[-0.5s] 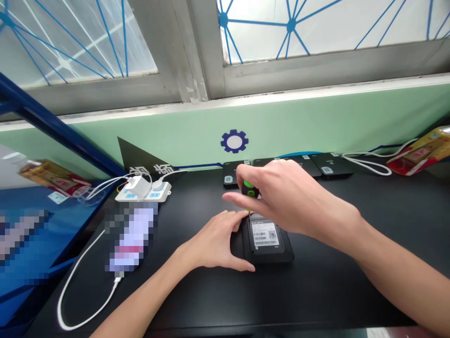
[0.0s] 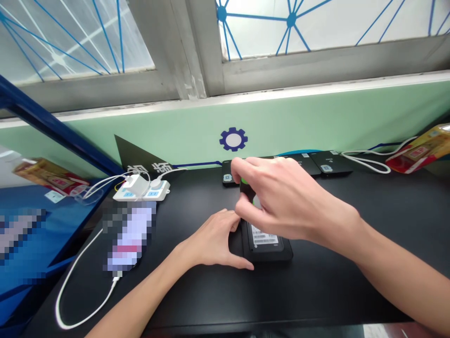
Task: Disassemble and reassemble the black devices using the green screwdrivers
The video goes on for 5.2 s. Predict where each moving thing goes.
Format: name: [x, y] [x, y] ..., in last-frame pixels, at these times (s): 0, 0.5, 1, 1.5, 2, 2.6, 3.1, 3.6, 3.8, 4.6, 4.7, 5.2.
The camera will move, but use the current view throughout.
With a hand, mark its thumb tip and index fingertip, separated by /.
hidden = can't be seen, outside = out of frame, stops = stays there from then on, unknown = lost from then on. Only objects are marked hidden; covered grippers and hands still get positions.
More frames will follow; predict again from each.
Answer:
left hand: [258, 269]/[250, 227] [256, 270]/[244, 233] [259, 272]/[245, 230] [259, 274]/[247, 227] [259, 274]/[241, 233] [259, 273]/[242, 232] [259, 273]/[240, 234] [259, 272]/[243, 231] [260, 274]/[243, 231] [259, 273]/[243, 233] [259, 274]/[242, 233] [259, 277]/[251, 219]
right hand: [239, 192]/[248, 191] [241, 187]/[247, 189] [238, 186]/[244, 185] [240, 181]/[247, 188] [237, 185]/[246, 186] [242, 182]/[248, 188] [235, 184]/[252, 188] [232, 185]/[245, 184] [236, 185]/[244, 186] [240, 184]/[246, 186] [238, 190]/[246, 187] [239, 180]/[248, 185]

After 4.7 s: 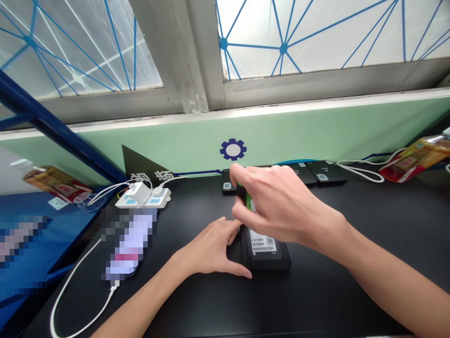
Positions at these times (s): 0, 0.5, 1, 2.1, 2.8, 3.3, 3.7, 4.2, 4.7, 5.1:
black and lime-green screwdriver: [245, 197] [245, 193] [250, 187] [240, 201] [225, 213] [239, 193] [236, 205] [231, 203] [226, 201] [224, 209]
left hand: [258, 282]/[241, 241] [257, 285]/[250, 227] [241, 225]/[241, 226] [211, 193]/[230, 192] [217, 207]/[225, 202] [216, 202]/[222, 186] [202, 193]/[208, 181] [206, 197]/[212, 190] [203, 190]/[222, 187] [200, 187]/[227, 186]
right hand: [237, 198]/[244, 195] [238, 189]/[246, 193] [240, 176]/[247, 181] [234, 200]/[234, 204] [228, 213]/[226, 219] [231, 195]/[232, 200] [232, 214]/[235, 208] [230, 217]/[230, 206] [223, 201]/[224, 200] [222, 212]/[222, 213]

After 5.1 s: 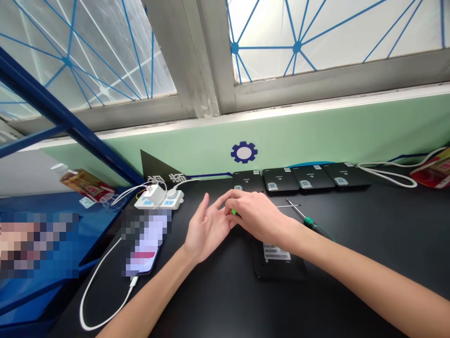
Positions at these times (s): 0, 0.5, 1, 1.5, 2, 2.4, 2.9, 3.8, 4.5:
black and lime-green screwdriver: [235, 212] [247, 202] [247, 200] [247, 199] [277, 192] [254, 222] [272, 250] [297, 234] [288, 230]
black device with white label: [278, 254] [278, 254] [278, 254] [278, 254] [277, 249] [273, 247] [272, 245] [270, 241] [267, 235]
left hand: [212, 190]/[238, 189] [230, 205]/[231, 200] [232, 209]/[234, 203] [232, 210]/[234, 202] [270, 287]/[277, 230] [269, 271]/[275, 238] unknown
right hand: [233, 215]/[234, 217] [242, 212]/[243, 203] unknown

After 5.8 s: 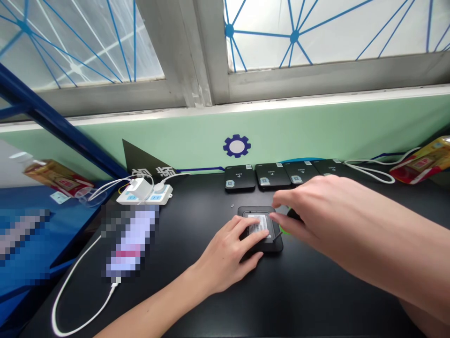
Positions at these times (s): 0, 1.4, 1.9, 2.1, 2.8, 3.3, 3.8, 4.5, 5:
black and lime-green screwdriver: [288, 222] [285, 218] [284, 218] [279, 217] [284, 212] [285, 207] [287, 197] stops
tiny silver screw: hidden hidden hidden hidden hidden [261, 235] [252, 224] [227, 197] [228, 202]
left hand: [259, 251]/[268, 236] [259, 250]/[268, 234] [259, 251]/[268, 235] [259, 250]/[268, 235] [259, 250]/[267, 233] [256, 236]/[257, 236] [246, 225]/[252, 225] [226, 199]/[227, 196] [227, 202]/[228, 203]
right hand: [279, 220]/[288, 225] [281, 223]/[274, 211] [285, 222]/[273, 218] [283, 218]/[280, 221] [290, 218]/[280, 218] [282, 215]/[281, 216] [282, 203]/[277, 200] [283, 197]/[288, 203] [283, 196]/[289, 203]

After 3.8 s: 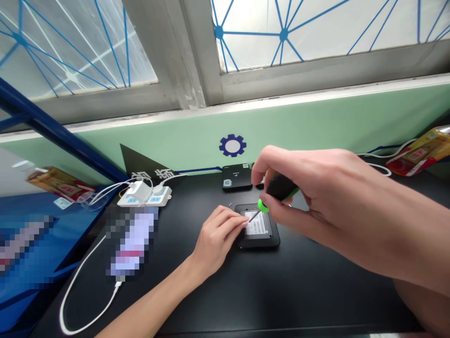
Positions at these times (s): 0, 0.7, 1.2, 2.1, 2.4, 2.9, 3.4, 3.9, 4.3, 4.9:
tiny silver screw: [248, 222] [224, 196] [225, 201] stops
left hand: [242, 222]/[248, 222] [223, 198]/[224, 195] [224, 201]/[225, 202] [222, 203]/[224, 202] [220, 204]/[222, 198] [223, 219]/[233, 209] [223, 225]/[234, 203] [221, 225]/[231, 203] stops
right hand: [270, 200]/[265, 197] [271, 194]/[277, 199] [271, 193]/[277, 199] [271, 203]/[281, 204] [272, 202]/[282, 204] [273, 193]/[287, 204] [273, 196]/[286, 207] [272, 196]/[286, 206] [270, 195]/[284, 206] [270, 198]/[282, 209]

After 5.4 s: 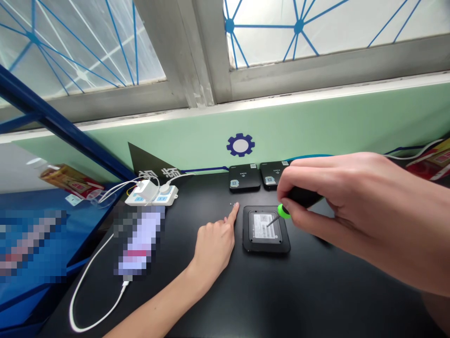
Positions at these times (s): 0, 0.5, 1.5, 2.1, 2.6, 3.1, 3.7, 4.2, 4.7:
black and lime-green screwdriver: [295, 202] [295, 202] [296, 201] [297, 202] [302, 198] [304, 197] [324, 187] [327, 171] [329, 208]
left hand: [224, 225]/[235, 203] [221, 224]/[234, 203] [218, 229]/[231, 207] [216, 227]/[228, 207] [216, 226]/[229, 206] [223, 221]/[235, 206] [260, 252]/[259, 207] [259, 248]/[256, 205] [223, 233]/[220, 248]
right hand: [289, 204]/[304, 217] [287, 203]/[306, 218] [288, 204]/[311, 218] [288, 202]/[304, 214] [293, 199]/[303, 210] [295, 196]/[299, 209] [314, 186]/[323, 195] [317, 165]/[310, 169] [323, 211]/[322, 213]

